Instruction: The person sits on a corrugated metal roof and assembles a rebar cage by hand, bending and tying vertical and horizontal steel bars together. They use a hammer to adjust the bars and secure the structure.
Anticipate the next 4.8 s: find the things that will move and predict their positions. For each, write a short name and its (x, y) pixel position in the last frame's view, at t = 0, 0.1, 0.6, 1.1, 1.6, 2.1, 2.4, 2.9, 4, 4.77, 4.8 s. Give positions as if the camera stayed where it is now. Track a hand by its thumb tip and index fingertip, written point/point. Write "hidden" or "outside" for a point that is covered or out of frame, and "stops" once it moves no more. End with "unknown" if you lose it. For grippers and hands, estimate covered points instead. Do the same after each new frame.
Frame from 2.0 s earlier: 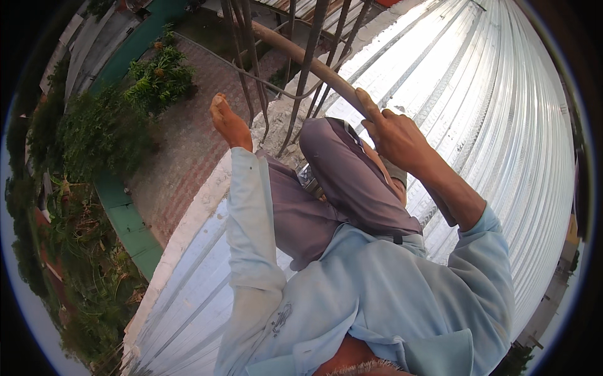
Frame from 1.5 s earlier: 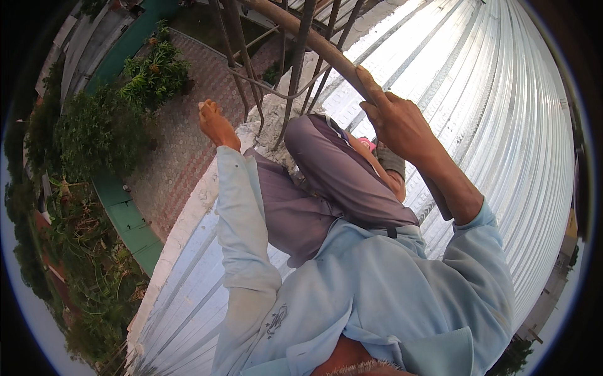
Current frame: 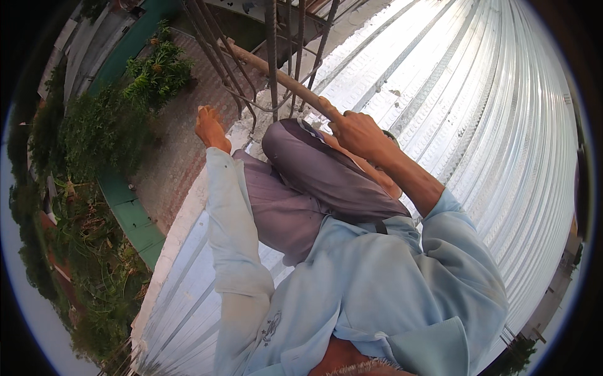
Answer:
long rusty rebar bending bar: (307, 96) (310, 86) (304, 92) (299, 96) (303, 100) (303, 98) (305, 99) (306, 99) (381, 128) (322, 93) (322, 92)
left hand: (200, 107)/(208, 106) (199, 107)/(207, 105) (195, 108)/(203, 107) (203, 107)/(210, 106) (223, 97)/(224, 98) (218, 98)/(220, 98) (213, 103)/(216, 104) (217, 102)/(218, 103) (220, 81)/(234, 83) (216, 88)/(234, 86) (215, 88)/(233, 85)
right hand: (329, 129)/(326, 95) (333, 126)/(331, 89) (328, 128)/(322, 95) (317, 127)/(313, 97) (324, 127)/(317, 100) (322, 134)/(321, 104) (328, 134)/(324, 102) (325, 131)/(324, 103) (420, 191)/(427, 179) (349, 120)/(344, 97) (348, 120)/(343, 96)

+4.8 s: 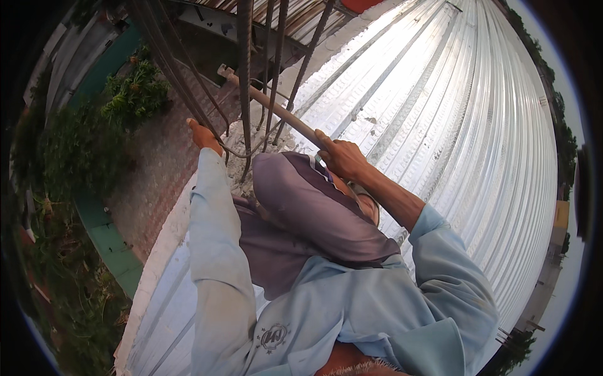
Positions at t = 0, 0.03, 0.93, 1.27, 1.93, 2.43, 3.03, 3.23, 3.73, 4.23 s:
long rusty rebar bending bar: (298, 125) (297, 125) (292, 119) (333, 150) (313, 160) (296, 144) (287, 148) (285, 145) (276, 145) (270, 142)
left hand: (189, 118)/(207, 116) (188, 118)/(206, 115) (192, 113)/(207, 113) (187, 117)/(199, 121) (202, 126)/(205, 126) (212, 130)/(207, 138) (218, 134)/(210, 142) (215, 136)/(214, 141) (217, 139)/(214, 147) (216, 139)/(215, 149)
right hand: (325, 153)/(320, 128) (324, 153)/(320, 128) (317, 146)/(311, 122) (382, 201)/(385, 186) (359, 207)/(361, 187) (319, 165)/(315, 143) (309, 166)/(300, 144) (308, 168)/(301, 143) (306, 164)/(289, 142) (304, 162)/(283, 142)

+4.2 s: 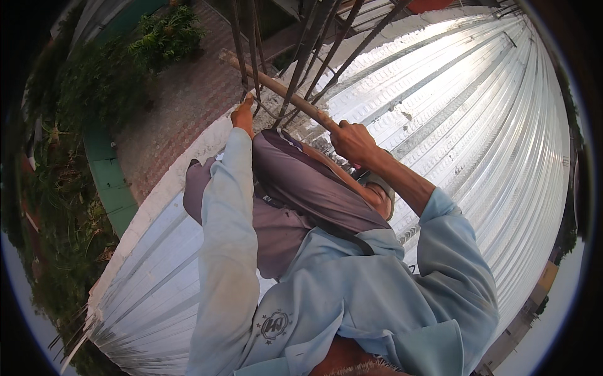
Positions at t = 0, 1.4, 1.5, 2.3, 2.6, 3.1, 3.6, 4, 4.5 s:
long rusty rebar bending bar: (307, 108) (371, 136) (366, 129) (338, 98) (338, 96) (341, 102) (374, 133) (358, 166) (339, 130)
left hand: (250, 92)/(244, 103) (234, 90)/(261, 97) (234, 90)/(260, 99) (234, 89)/(255, 101) (236, 88)/(258, 100) (234, 90)/(254, 100) (244, 90)/(265, 97) (233, 103)/(245, 107) (231, 110)/(241, 117)
right hand: (337, 138)/(321, 112) (406, 193)/(408, 171) (399, 182)/(401, 160) (359, 131)/(348, 103) (359, 132)/(352, 105) (354, 132)/(348, 107) (408, 195)/(412, 169) (396, 218)/(397, 195) (369, 179)/(370, 153)

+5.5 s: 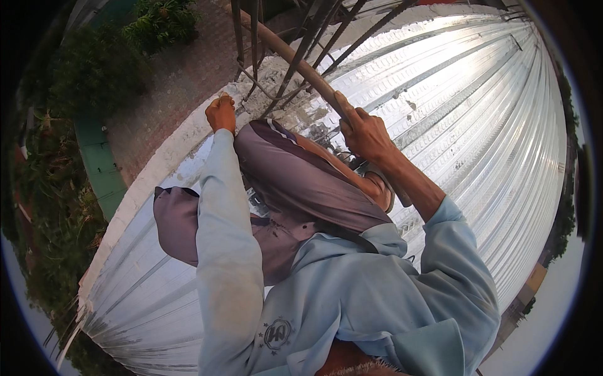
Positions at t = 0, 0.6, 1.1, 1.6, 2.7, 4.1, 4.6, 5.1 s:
long rusty rebar bending bar: (323, 89) (319, 90) (317, 84) (336, 129) (364, 122) (354, 132) (366, 116) (371, 109)
left hand: (225, 94)/(231, 100) (228, 89)/(233, 91) (221, 94)/(226, 95) (217, 86)/(222, 87) (225, 79)/(242, 80) (280, 126)/(287, 128) (284, 119)/(292, 122) (284, 116)/(289, 119)
right hand: (345, 126)/(338, 92) (339, 128)/(333, 91) (341, 125)/(332, 89) (379, 181)/(377, 152) (408, 172)/(408, 147) (410, 147)/(408, 137) (405, 118)/(408, 113) (399, 108)/(400, 103)

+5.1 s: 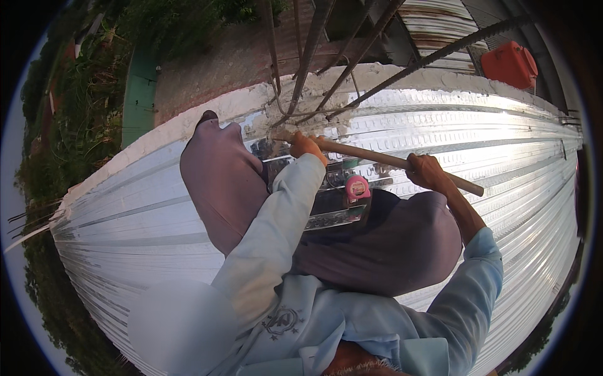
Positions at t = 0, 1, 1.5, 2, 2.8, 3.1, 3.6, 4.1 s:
long rusty rebar bending bar: (382, 159) (350, 147) (358, 141) (366, 146) (389, 155) (381, 138) (373, 127) (366, 120)
left hand: (298, 133)/(303, 137) (312, 137)/(314, 139) (372, 213)/(375, 209) (368, 203)/(372, 196) (411, 198)/(411, 192) (442, 183)/(442, 175) (446, 184)/(446, 179) (446, 175)/(445, 171)
right hand: (410, 169)/(413, 165) (409, 170)/(414, 162) (414, 160)/(421, 154) (431, 179)/(437, 172) (459, 171)/(459, 160) (440, 148)/(442, 137) (425, 142)/(427, 134) (411, 129)/(412, 121)

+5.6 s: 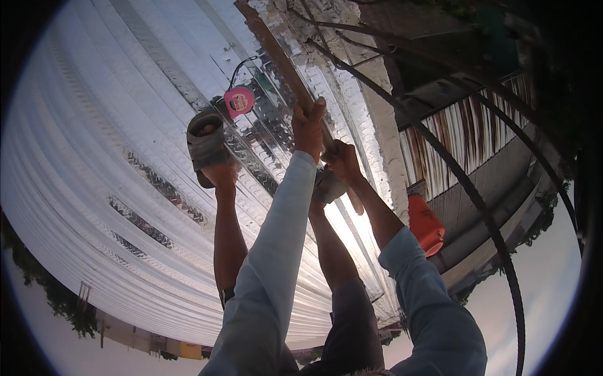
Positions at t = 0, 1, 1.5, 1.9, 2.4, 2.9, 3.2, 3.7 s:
long rusty rebar bending bar: (304, 99) (382, 116) (370, 93) (373, 89) (370, 90) (371, 83) (370, 90) (370, 84)
left hand: (315, 103)/(313, 99) (398, 148)/(384, 136) (389, 129)/(379, 123) (392, 128)/(381, 119) (388, 131)/(378, 122) (393, 126)/(382, 118) (394, 131)/(389, 124) (394, 130)/(390, 129)
right hand: (323, 157)/(328, 154) (384, 198)/(392, 199) (377, 147)/(382, 146) (385, 146)/(390, 145) (382, 147)/(389, 145) (384, 145)/(391, 143) (382, 158)/(389, 154) (388, 182)/(393, 185)

